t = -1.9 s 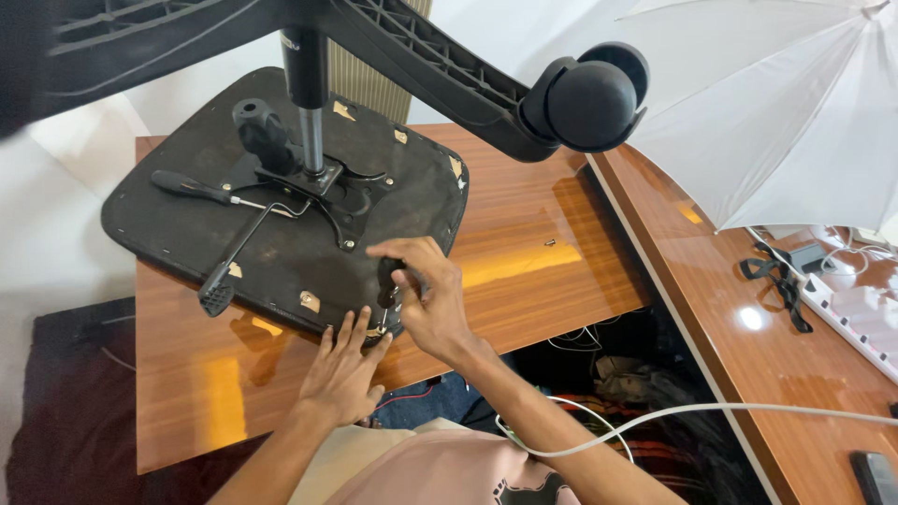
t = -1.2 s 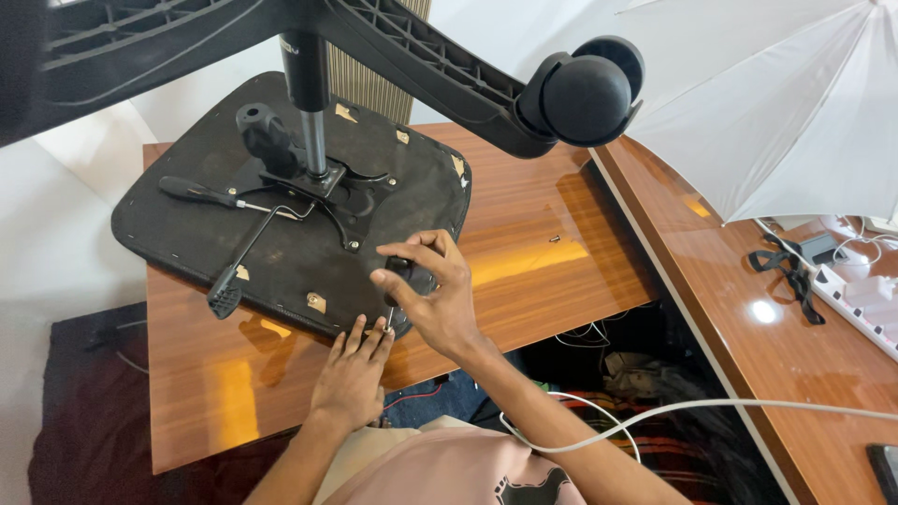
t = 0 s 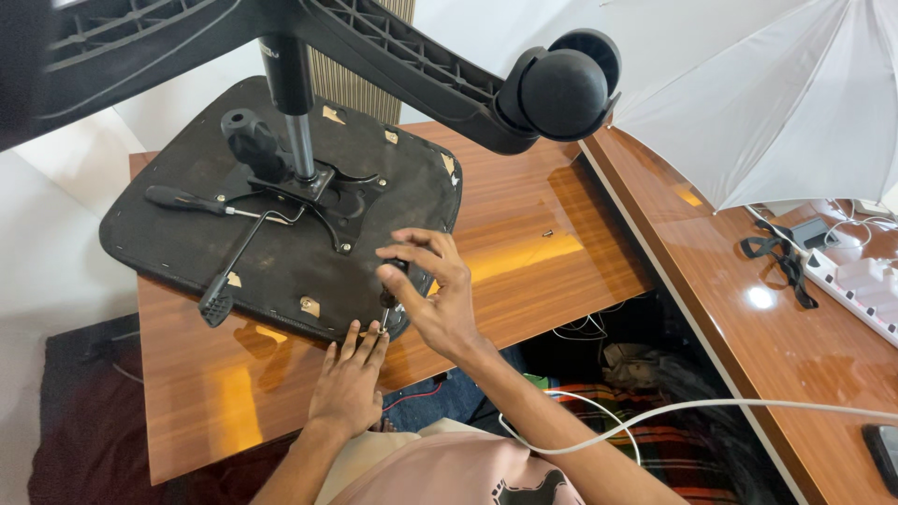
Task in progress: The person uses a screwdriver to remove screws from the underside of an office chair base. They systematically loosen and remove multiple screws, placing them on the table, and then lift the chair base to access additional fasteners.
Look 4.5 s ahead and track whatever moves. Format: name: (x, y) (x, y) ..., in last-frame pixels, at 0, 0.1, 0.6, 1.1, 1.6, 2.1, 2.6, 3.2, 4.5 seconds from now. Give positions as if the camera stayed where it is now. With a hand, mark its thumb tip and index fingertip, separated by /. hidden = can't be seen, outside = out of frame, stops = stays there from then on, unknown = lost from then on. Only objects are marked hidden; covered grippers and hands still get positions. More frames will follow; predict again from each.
right hand: (386, 273)/(383, 252) (387, 274)/(385, 251) (388, 265)/(385, 247) (403, 268)/(386, 248) (394, 272)/(379, 253) (392, 259)/(378, 246) (386, 260)/(372, 246) (370, 275)/(360, 258) (381, 288)/(378, 259)

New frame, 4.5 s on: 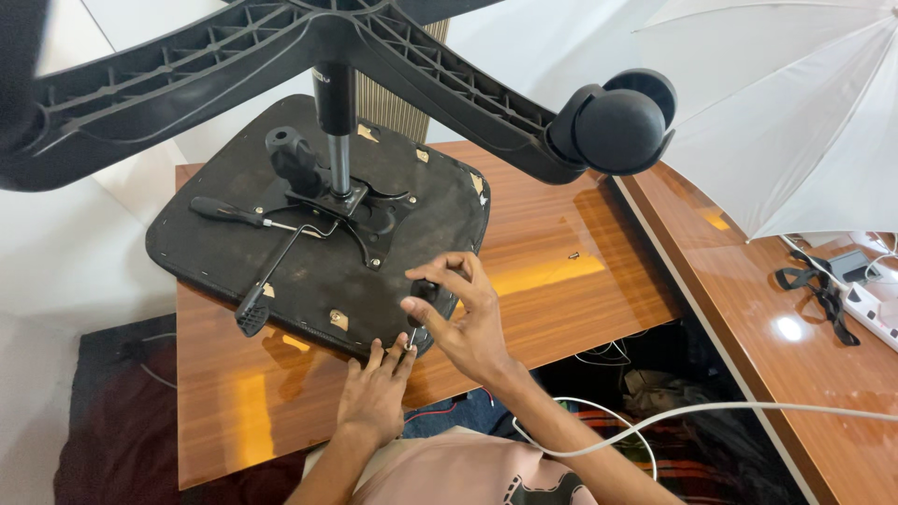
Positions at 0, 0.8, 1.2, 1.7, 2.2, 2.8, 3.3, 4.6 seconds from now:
right hand: (415, 302)/(413, 273) (413, 303)/(412, 276) (414, 304)/(413, 273) (423, 299)/(417, 272) (430, 295)/(420, 271) (438, 294)/(423, 267) (429, 297)/(430, 271) (420, 298)/(419, 275)

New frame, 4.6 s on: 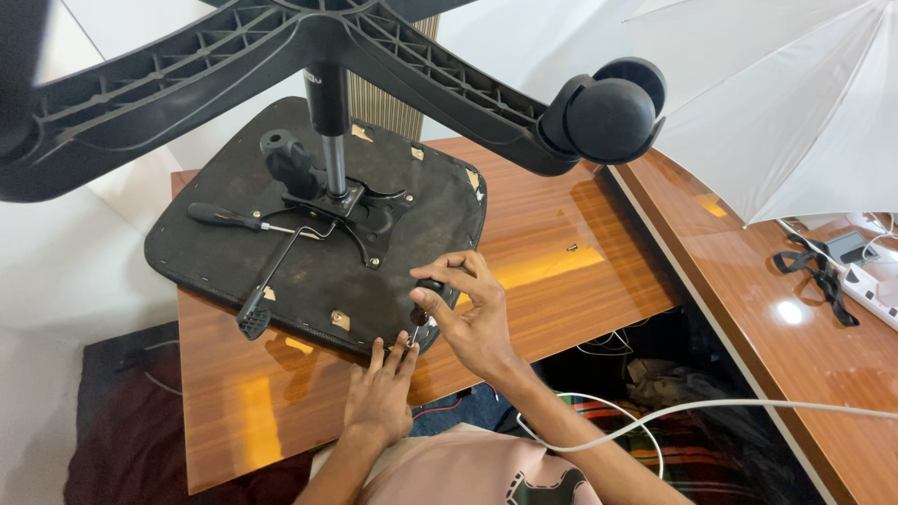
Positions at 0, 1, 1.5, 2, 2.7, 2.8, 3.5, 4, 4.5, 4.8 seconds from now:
black-handled screwdriver: (424, 302) (429, 290) (458, 266) (460, 270) (455, 277) (454, 273) (402, 222) (404, 216) (394, 218) (384, 221)
small silver screw: (411, 344) (412, 347) (411, 340) (389, 314) (360, 279) (332, 235) stops
left hand: (399, 407)/(413, 344) (402, 401)/(410, 344) (411, 361)/(407, 348) (401, 342)/(406, 340) (382, 290)/(343, 294) (389, 315)/(341, 277) (385, 348)/(379, 279) (381, 352)/(381, 280) stops
right hand: (419, 293)/(417, 271) (433, 294)/(419, 257) (451, 269)/(464, 236) (448, 278)/(461, 248) (444, 285)/(455, 251) (445, 282)/(451, 244) (403, 222)/(409, 192) (400, 217)/(410, 188) (387, 218)/(396, 188) (409, 221)/(372, 192)

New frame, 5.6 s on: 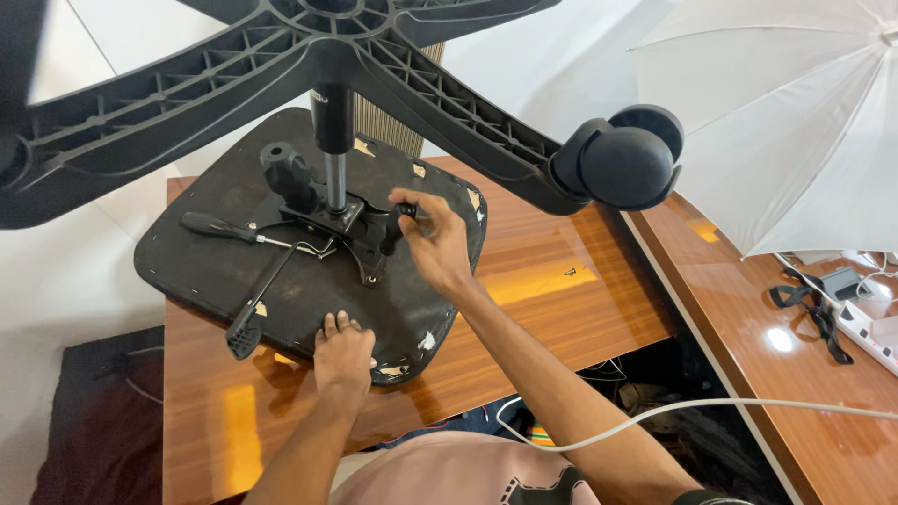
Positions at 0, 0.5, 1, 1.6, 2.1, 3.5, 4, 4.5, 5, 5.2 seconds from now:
left hand: (368, 360)/(355, 322) (369, 359)/(358, 352) (365, 360)/(348, 325) (363, 373)/(371, 293) stops
right hand: (402, 218)/(393, 195) (400, 210)/(394, 197) (393, 221)/(388, 199) (410, 226)/(387, 196) (410, 222)/(387, 196) (384, 221)/(378, 195) (372, 229)/(367, 202) (387, 219)/(378, 196) stops

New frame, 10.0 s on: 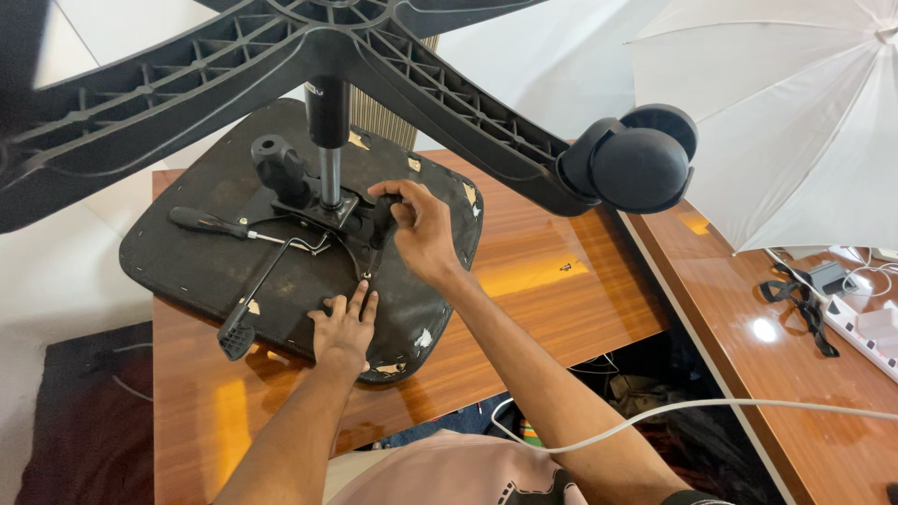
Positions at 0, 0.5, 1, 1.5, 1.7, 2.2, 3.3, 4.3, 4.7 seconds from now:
right hand: (393, 210)/(374, 191) (393, 211)/(373, 187) (388, 204)/(372, 186) (375, 206)/(368, 191) (385, 208)/(369, 189) (382, 209)/(367, 191) stops

